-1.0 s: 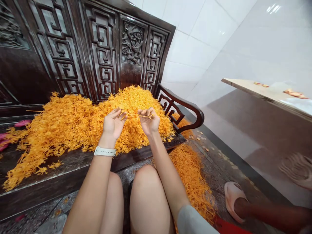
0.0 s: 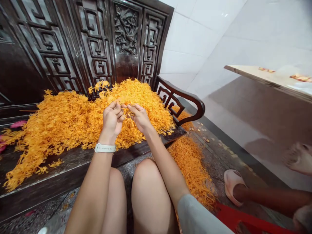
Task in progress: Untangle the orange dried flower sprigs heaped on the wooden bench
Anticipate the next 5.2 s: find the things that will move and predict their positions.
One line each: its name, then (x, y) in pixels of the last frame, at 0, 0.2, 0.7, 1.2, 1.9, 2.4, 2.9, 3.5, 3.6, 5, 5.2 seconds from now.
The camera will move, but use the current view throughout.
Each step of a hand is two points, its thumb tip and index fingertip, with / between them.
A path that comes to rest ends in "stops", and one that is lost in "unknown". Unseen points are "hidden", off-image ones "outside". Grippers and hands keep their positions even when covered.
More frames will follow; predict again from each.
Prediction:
bunch of orange flower sprigs: (115, 103) (117, 103) (128, 109) (126, 113) (119, 112) (97, 102) (95, 103) (97, 104) (104, 103) (107, 113) (96, 93)
left hand: (122, 103)/(119, 105) (121, 104)/(119, 104) (130, 108)/(131, 105) (129, 109)/(131, 108) (120, 106)/(122, 105) (104, 106)/(101, 105) (101, 100)/(103, 102) (107, 105)/(103, 104) (113, 105)/(109, 104) (113, 99)/(113, 108) (100, 95)/(103, 106)
right hand: (128, 105)/(130, 107) (132, 104)/(133, 105) (136, 100)/(138, 105) (149, 96)/(148, 100) (126, 106)/(127, 105) (126, 110)/(128, 102) (126, 103)/(132, 94) (117, 132)/(122, 131) (123, 136)/(127, 133) (110, 130)/(124, 133) (150, 163)/(144, 161)

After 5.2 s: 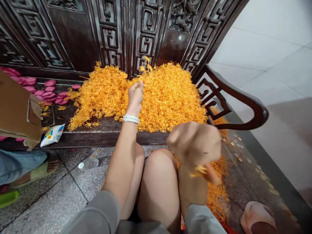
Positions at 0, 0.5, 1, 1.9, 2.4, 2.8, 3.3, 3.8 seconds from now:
bunch of orange flower sprigs: (142, 73) (154, 92) (139, 90) (154, 90) (158, 90) (136, 81) (159, 92) (164, 95)
left hand: (145, 76)/(144, 87) (161, 86)/(158, 94) (146, 87)/(141, 89) (152, 91)/(150, 91) (150, 90)/(148, 89) (138, 80)/(137, 82) (164, 93)/(161, 90) (164, 85)/(164, 94)
right hand: (203, 156)/(183, 152) (168, 90)/(166, 93) (180, 142)/(171, 126) (171, 93)/(169, 100) (172, 111)/(170, 118) (183, 90)/(181, 85) (165, 91)/(166, 91) (173, 90)/(174, 89)

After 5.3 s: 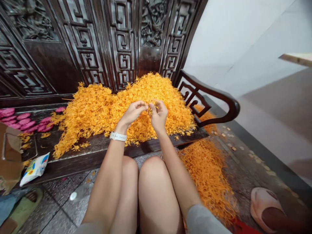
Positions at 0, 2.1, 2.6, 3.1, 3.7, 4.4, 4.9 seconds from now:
bunch of orange flower sprigs: (147, 109) (115, 102) (166, 133) (228, 170) hidden hidden hidden
bunch of orange flower sprigs: hidden hidden hidden hidden hidden (69, 133) (80, 136)
left hand: (149, 104)/(147, 108) (111, 93)/(115, 100) unknown
right hand: (150, 103)/(151, 101) (149, 105)/(161, 93) (144, 108)/(145, 102) (140, 110)/(140, 107) (140, 110)/(138, 108) (71, 128)/(78, 135) unknown

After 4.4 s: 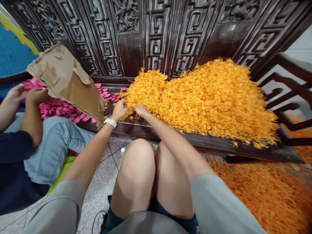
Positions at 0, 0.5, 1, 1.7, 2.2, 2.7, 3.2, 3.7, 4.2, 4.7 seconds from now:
bunch of orange flower sprigs: (131, 109) (136, 114) (137, 104) (191, 70) outside (268, 38) (178, 68) (187, 89) (178, 76) (192, 75)
left hand: (130, 108)/(129, 104) (136, 119)/(135, 104) (136, 113)/(134, 102) (139, 113)/(133, 106) unknown

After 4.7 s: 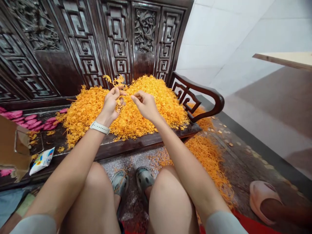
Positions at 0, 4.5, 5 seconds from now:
bunch of orange flower sprigs: (117, 87) (85, 94) (98, 93)
left hand: (120, 84)/(122, 87) (102, 91)/(103, 96) (110, 89)/(113, 95)
right hand: (129, 94)/(133, 100) (134, 93)/(135, 97) (125, 96)/(122, 106)

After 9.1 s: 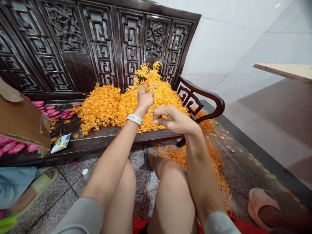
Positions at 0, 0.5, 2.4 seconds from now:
bunch of orange flower sprigs: (147, 75) (121, 85) (144, 85)
left hand: (150, 89)/(148, 86) (136, 89)/(133, 91) unknown
right hand: (153, 130)/(160, 137) (156, 102)/(153, 103) (145, 107)/(139, 107)

